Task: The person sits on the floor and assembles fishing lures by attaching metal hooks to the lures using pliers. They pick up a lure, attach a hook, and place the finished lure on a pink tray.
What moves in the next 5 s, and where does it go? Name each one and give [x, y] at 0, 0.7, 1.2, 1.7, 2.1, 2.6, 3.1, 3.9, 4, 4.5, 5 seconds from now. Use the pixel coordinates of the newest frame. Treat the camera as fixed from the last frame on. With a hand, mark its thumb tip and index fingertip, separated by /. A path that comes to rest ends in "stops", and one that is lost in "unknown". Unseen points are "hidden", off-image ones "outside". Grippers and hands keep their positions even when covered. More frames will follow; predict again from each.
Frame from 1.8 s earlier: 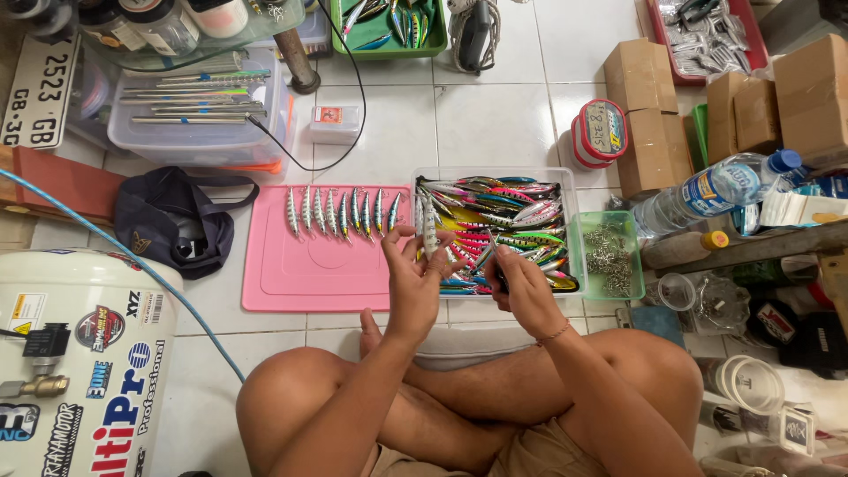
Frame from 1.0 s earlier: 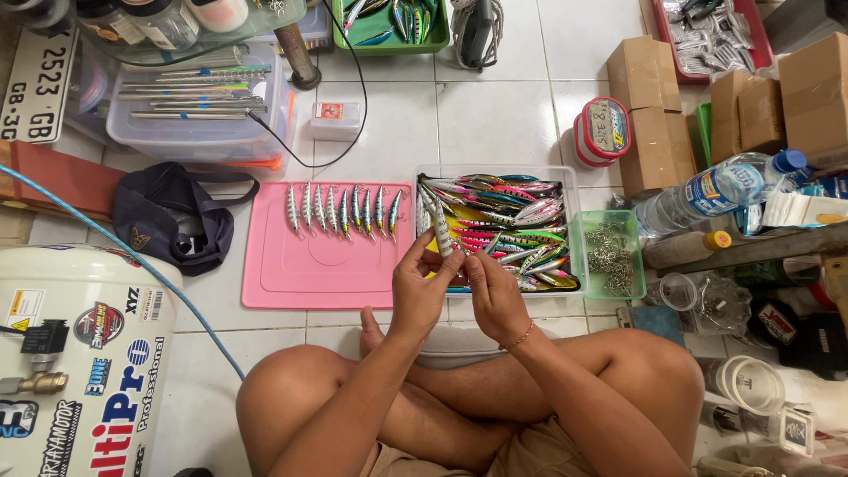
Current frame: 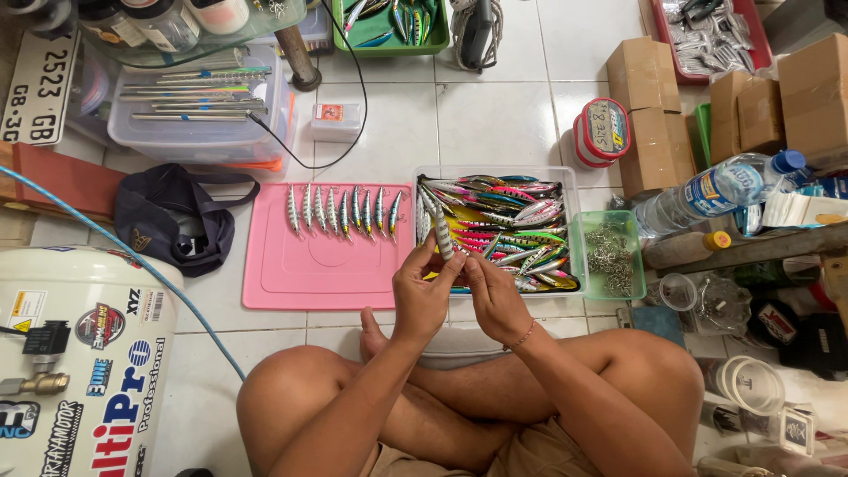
silver striped fishing lure: [443, 235] [445, 233] [447, 232] [448, 233] [447, 232] [444, 229] [410, 204] [270, 215] [270, 214] [284, 203] [288, 203]
black-handled pliers: [486, 256] [485, 255] [485, 257] [486, 254] [486, 252] [484, 257] [483, 264] [480, 263] [477, 265] [476, 269] [644, 184]
left hand: [463, 256]/[437, 226] [462, 256]/[440, 227] [463, 253]/[442, 227] [464, 253]/[441, 227] [465, 253]/[441, 226] [458, 249]/[440, 225] [419, 227]/[402, 200] [273, 227]/[266, 230] [277, 230]/[268, 227] [280, 226]/[275, 212] [432, 226]/[430, 230]
right hand: [467, 257]/[455, 280] [466, 261]/[467, 276] [476, 256]/[470, 287] [470, 262]/[472, 276] [467, 261]/[472, 276] [475, 257]/[467, 286] [463, 282]/[476, 287] [465, 291]/[478, 288] [464, 294]/[476, 293] [464, 296]/[474, 291] [626, 189]/[645, 207]

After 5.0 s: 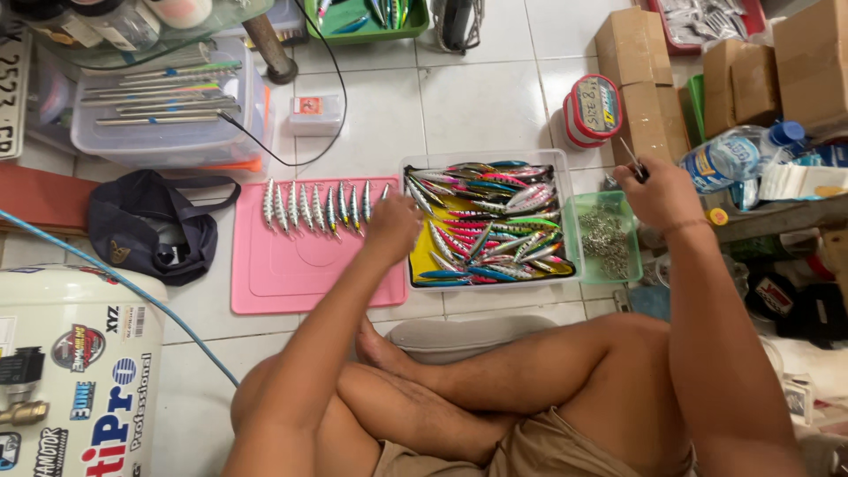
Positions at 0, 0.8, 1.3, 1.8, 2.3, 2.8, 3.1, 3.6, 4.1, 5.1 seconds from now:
silver striped fishing lure: hidden hidden [460, 233] [432, 186] [439, 245] [443, 250] [457, 240] [441, 243] [418, 233] [422, 233]
black-handled pliers: [636, 164] hidden hidden [611, 167] [531, 236] [527, 248] [537, 251] [517, 252] [472, 278] [472, 286]
left hand: [420, 219]/[418, 223] [443, 254]/[448, 250] [469, 244]/[467, 229] [436, 186]/[431, 174] [468, 253]/[463, 227] [473, 265]/[468, 237] [486, 250]/[487, 240] [465, 249]/[464, 240] [442, 241]/[444, 232] [450, 246]/[450, 237]
right hand: [618, 170]/[638, 188] [586, 219]/[586, 211] [613, 205]/[614, 207] [578, 173]/[585, 164] [492, 244]/[500, 226] [484, 256]/[493, 237] [495, 255]/[503, 236] [475, 255]/[489, 238] [475, 257]/[453, 287] [473, 258]/[454, 300]

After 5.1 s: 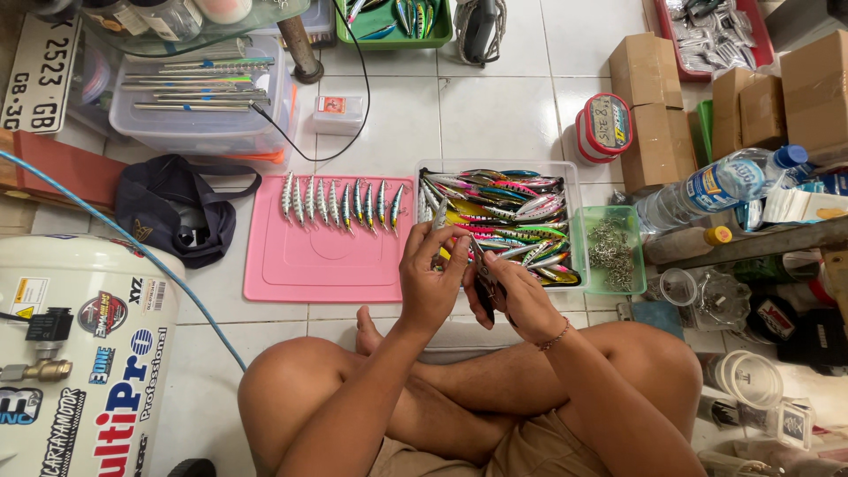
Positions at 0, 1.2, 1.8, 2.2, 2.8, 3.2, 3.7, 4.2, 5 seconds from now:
silver striped fishing lure: [439, 225] [441, 226] [441, 227] [474, 243] stops
black-handled pliers: [484, 278] [486, 281] [502, 251] [500, 250] hidden hidden hidden hidden hidden
left hand: [465, 239]/[465, 231] [465, 240]/[466, 233] [448, 236]/[446, 219] [480, 250]/[495, 258] [484, 254]/[495, 261] [484, 252]/[494, 254] [482, 252]/[491, 254] [483, 255]/[487, 250] [481, 253]/[471, 244]
right hand: [486, 252]/[465, 291] [486, 253]/[469, 287] [508, 232]/[492, 264] [504, 230]/[489, 252] [500, 237]/[487, 255] [497, 237]/[486, 256] [495, 237]/[485, 257] [494, 239]/[484, 264] [490, 238]/[497, 258]

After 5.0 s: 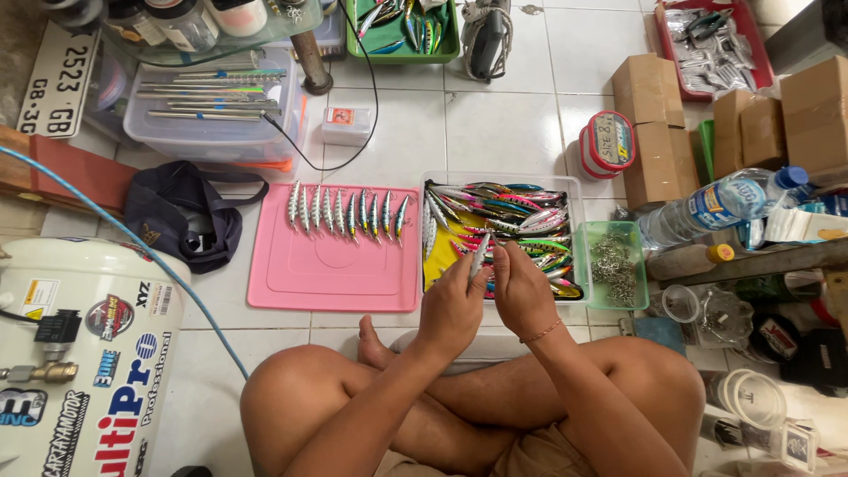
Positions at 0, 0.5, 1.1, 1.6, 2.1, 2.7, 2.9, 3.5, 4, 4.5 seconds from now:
silver striped fishing lure: [480, 256] [481, 253] [480, 257] [468, 254] [467, 254] [460, 262] [463, 258] [469, 262] stops
black-handled pliers: hidden hidden [495, 264] [498, 267] [495, 277] [491, 283] [492, 280] [516, 250] [498, 274] [504, 270]
left hand: [487, 266]/[477, 257] [486, 260]/[482, 255] [487, 266]/[480, 258] [474, 258]/[481, 263] [475, 253]/[472, 253] [464, 255]/[473, 261] [471, 256]/[473, 259] [481, 265]/[475, 264] [474, 250]/[485, 251] [478, 255]/[487, 254]
right hand: [495, 251]/[502, 271] [502, 248]/[492, 278] [494, 251]/[502, 268] [509, 246]/[494, 275] [500, 249]/[478, 276] [484, 252]/[477, 286] [487, 248]/[478, 276] [490, 247]/[489, 241] [499, 249]/[476, 277] [507, 245]/[492, 276]

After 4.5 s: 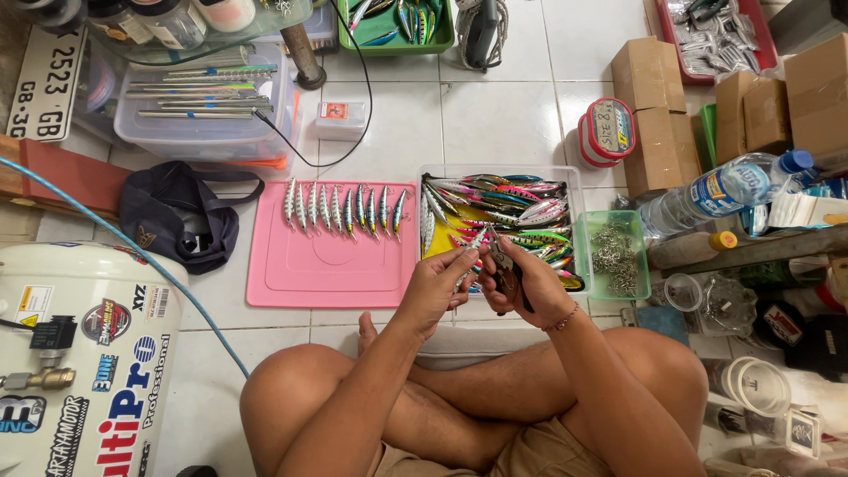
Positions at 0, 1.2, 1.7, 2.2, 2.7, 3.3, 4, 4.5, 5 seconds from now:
silver striped fishing lure: [469, 254] [467, 252] [459, 248] [435, 230] [437, 230] [446, 237] [448, 233] stops
black-handled pliers: [502, 264] [490, 264] [495, 280] [670, 195] hidden hidden hidden [516, 251] [523, 252]
left hand: [476, 249]/[485, 248] [475, 253]/[477, 249] [470, 250]/[473, 255] [443, 238]/[444, 237] [449, 239]/[441, 226] [457, 255]/[469, 241] [476, 260]/[474, 249] stops
right hand: [505, 238]/[490, 270] [491, 240]/[483, 274] [482, 252]/[482, 279] [649, 195]/[654, 195] [599, 238]/[599, 240] [621, 227]/[626, 234] [500, 257]/[490, 248] [487, 251]/[487, 254] [501, 252]/[499, 254]

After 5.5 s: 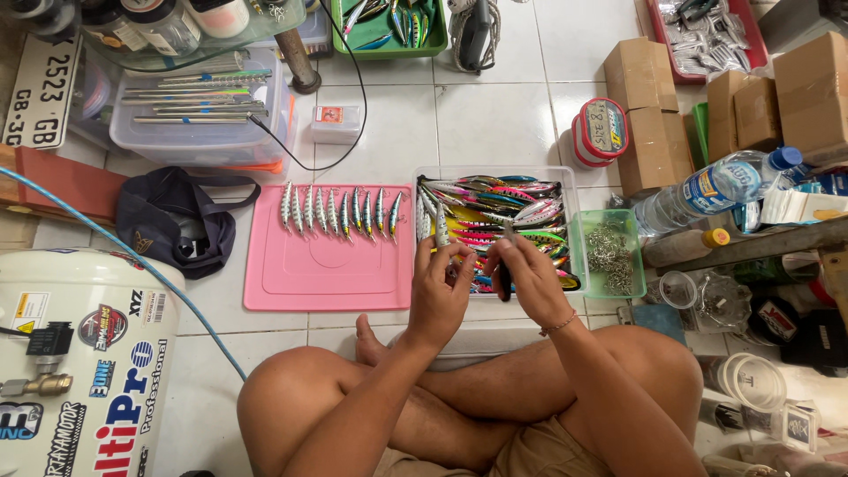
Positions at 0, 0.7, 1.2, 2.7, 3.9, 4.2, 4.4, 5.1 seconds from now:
black-handled pliers: [504, 265] [486, 285] [490, 283] [476, 262] hidden hidden hidden hidden
left hand: [473, 257]/[470, 253] [461, 248]/[459, 244] [463, 254]/[462, 243] [459, 250]/[439, 224] stops
right hand: [501, 239]/[483, 262] [483, 259]/[468, 290] [486, 259]/[477, 293] [476, 255]/[463, 274] [467, 257]/[459, 278] stops

